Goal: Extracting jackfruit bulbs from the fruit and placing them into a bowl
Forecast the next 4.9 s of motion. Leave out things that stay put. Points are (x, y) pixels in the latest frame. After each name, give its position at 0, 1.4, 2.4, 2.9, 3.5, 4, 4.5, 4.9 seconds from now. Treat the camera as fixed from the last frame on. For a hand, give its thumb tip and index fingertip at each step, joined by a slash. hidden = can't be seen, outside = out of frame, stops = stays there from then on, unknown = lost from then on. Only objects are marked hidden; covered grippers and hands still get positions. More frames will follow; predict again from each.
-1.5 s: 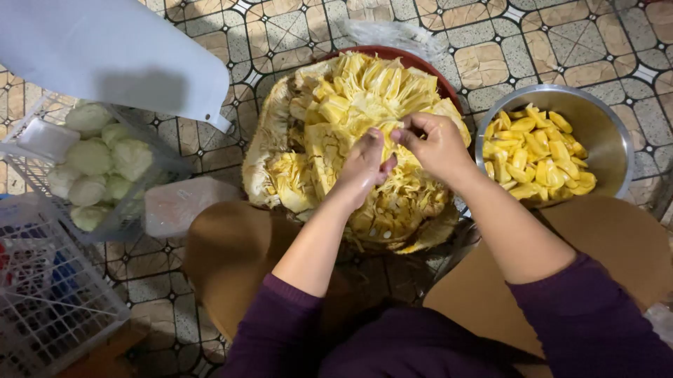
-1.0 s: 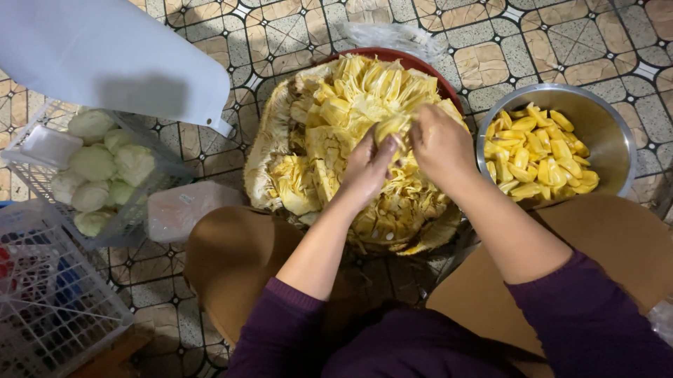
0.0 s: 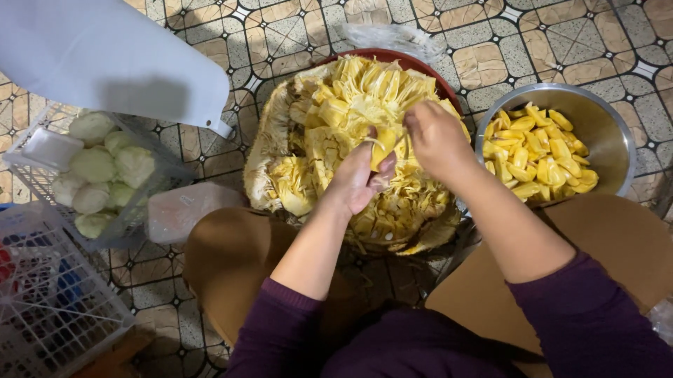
yellow jackfruit bulb: (383, 146) (366, 141) (377, 147) (385, 144) (341, 139) (374, 150) hidden hidden
left hand: (375, 126)/(389, 153) (343, 121)/(373, 113) (365, 127)/(377, 143) (403, 148)/(391, 139) (314, 131)/(335, 122) (366, 145)/(367, 141) (345, 137)/(343, 121) (345, 143)/(334, 121)
right hand: (409, 122)/(408, 125) (398, 123)/(393, 118) (385, 143)/(384, 144) (401, 135)/(392, 140) (446, 120)/(436, 122) (368, 164)/(366, 132) (441, 129)/(435, 115) (369, 131)/(366, 121)

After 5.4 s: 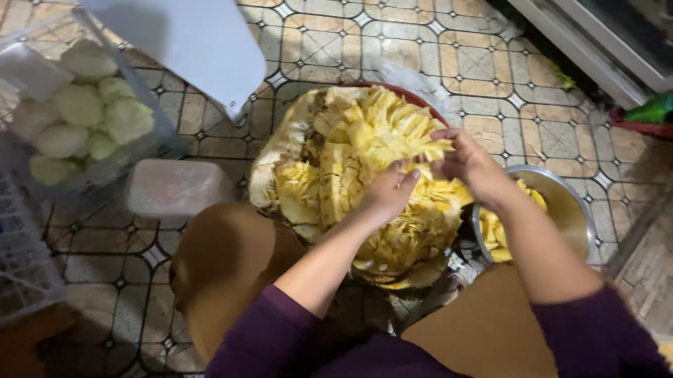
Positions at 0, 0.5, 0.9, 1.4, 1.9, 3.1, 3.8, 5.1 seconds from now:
yellow jackfruit bulb: (424, 158) (423, 168) (433, 171) (416, 165) (401, 167) (410, 173) hidden hidden
left hand: (418, 174)/(409, 165) (426, 172)/(409, 165) (442, 189)/(433, 175) (421, 169)/(418, 155) (424, 173)/(419, 172) (419, 185)/(425, 147) (401, 167)/(409, 148) (347, 151)/(350, 141)
right hand: (438, 167)/(434, 139) (429, 180)/(434, 164) (443, 166)/(436, 168) (435, 187)/(433, 159) (425, 179)/(423, 175) (423, 162)/(413, 166) (468, 175)/(447, 159) (354, 130)/(350, 129)

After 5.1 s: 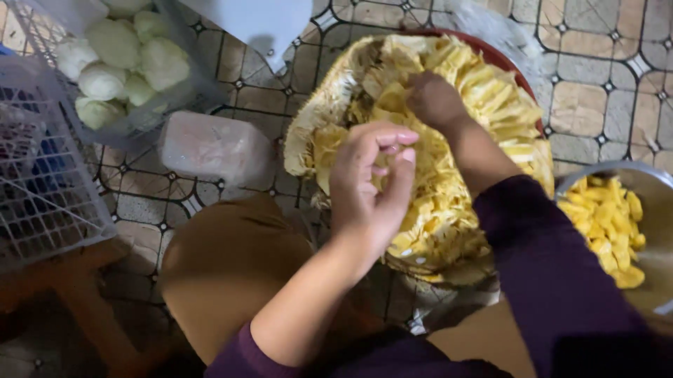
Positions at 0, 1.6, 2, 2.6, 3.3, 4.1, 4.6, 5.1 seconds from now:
yellow jackfruit bulb: hidden (446, 89) (508, 74) (498, 177) (503, 202) (509, 198) (425, 132) (508, 189)
left hand: (406, 156)/(412, 144) (402, 130)/(414, 119) (422, 132)/(421, 113) (534, 201)/(485, 164) (524, 237)/(490, 190) (545, 185)/(490, 159) (419, 114)/(422, 108) (517, 223)/(499, 142)
right hand: (413, 97)/(408, 94) (445, 96)/(443, 79) (519, 61)/(512, 60) (534, 178)/(529, 195) (520, 214)/(525, 185) (551, 200)/(539, 173) (543, 196)/(538, 170) (522, 197)/(521, 156)

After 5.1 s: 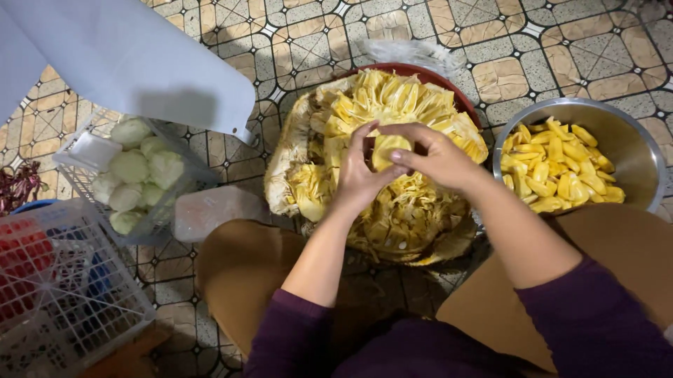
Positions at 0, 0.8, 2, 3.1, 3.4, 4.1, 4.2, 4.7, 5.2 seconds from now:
yellow jackfruit bulb: (389, 150) (391, 167) (375, 168) (368, 156) (359, 151) (383, 154) (383, 149) (400, 147) (443, 119)
yellow jackfruit bulb: hidden hidden hidden hidden hidden hidden hidden (381, 180) (367, 171)
left hand: (405, 170)/(375, 123) (377, 146)/(382, 151) (367, 148)/(376, 142) (371, 152)/(369, 147) (341, 141)/(349, 138) (368, 147)/(365, 145) (369, 145)/(368, 142) (382, 145)/(385, 148) (368, 141)/(369, 140)
right hand: (393, 150)/(386, 125) (417, 135)/(410, 143) (390, 151)/(388, 140) (384, 165)/(388, 153) (397, 159)/(397, 158) (378, 173)/(378, 146) (384, 166)/(381, 145) (397, 154)/(394, 130) (454, 105)/(434, 123)

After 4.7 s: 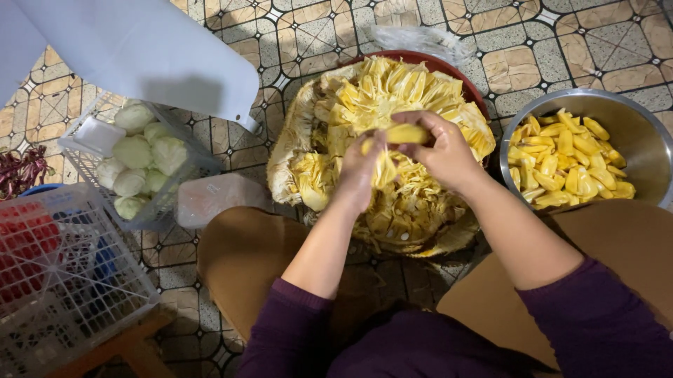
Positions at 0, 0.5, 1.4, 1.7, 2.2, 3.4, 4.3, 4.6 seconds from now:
yellow jackfruit bulb: (404, 134) (449, 105) (471, 109) (533, 105) hidden hidden hidden hidden
yellow jackfruit bulb: (384, 168) (369, 159) (393, 172) (401, 169) (404, 159) (399, 153) (405, 167) (384, 162)
left hand: (386, 133)/(389, 135) (371, 127)/(372, 127) (408, 148)/(408, 148) (416, 149)/(414, 146) (385, 125)/(389, 128) (394, 135)/(398, 131) (410, 150)/(411, 139) (373, 126)/(391, 142)
right hand: (400, 142)/(399, 117) (462, 91)/(440, 110) (473, 103)/(475, 118) (547, 95)/(548, 107) (430, 150)/(426, 128) (418, 147)/(412, 145) (476, 100)/(466, 109) (449, 133)/(439, 118)

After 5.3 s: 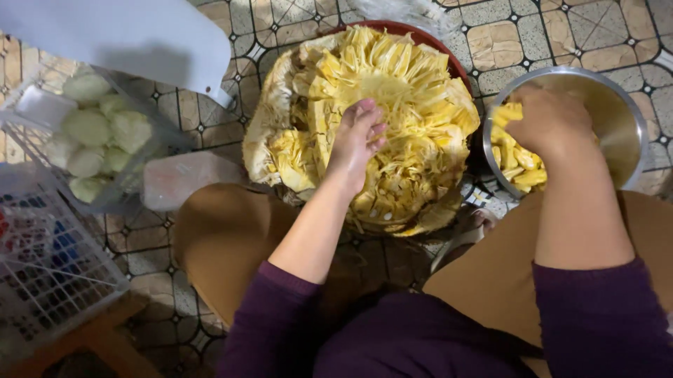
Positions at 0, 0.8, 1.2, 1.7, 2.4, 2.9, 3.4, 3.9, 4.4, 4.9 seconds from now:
yellow jackfruit bulb: hidden hidden (388, 136) (380, 124) (391, 124) (400, 121) (392, 120) (390, 120) (399, 109) (399, 117)
left hand: (377, 109)/(371, 102) (372, 144)/(364, 141) (370, 128)/(379, 134) (358, 113)/(366, 120) (387, 114)/(396, 114) (386, 114)/(393, 108) (383, 114)/(385, 113) (372, 105)/(379, 116) (387, 125)/(389, 124) (383, 127)/(381, 131)
right hand: (499, 132)/(499, 112) (411, 130)/(409, 126) (400, 124)/(396, 122) (403, 107)/(401, 99) (431, 89)/(429, 93) (415, 114)/(411, 101) (412, 100)/(410, 97) (395, 117)/(390, 103) (397, 115)/(396, 99) (395, 125)/(395, 107)

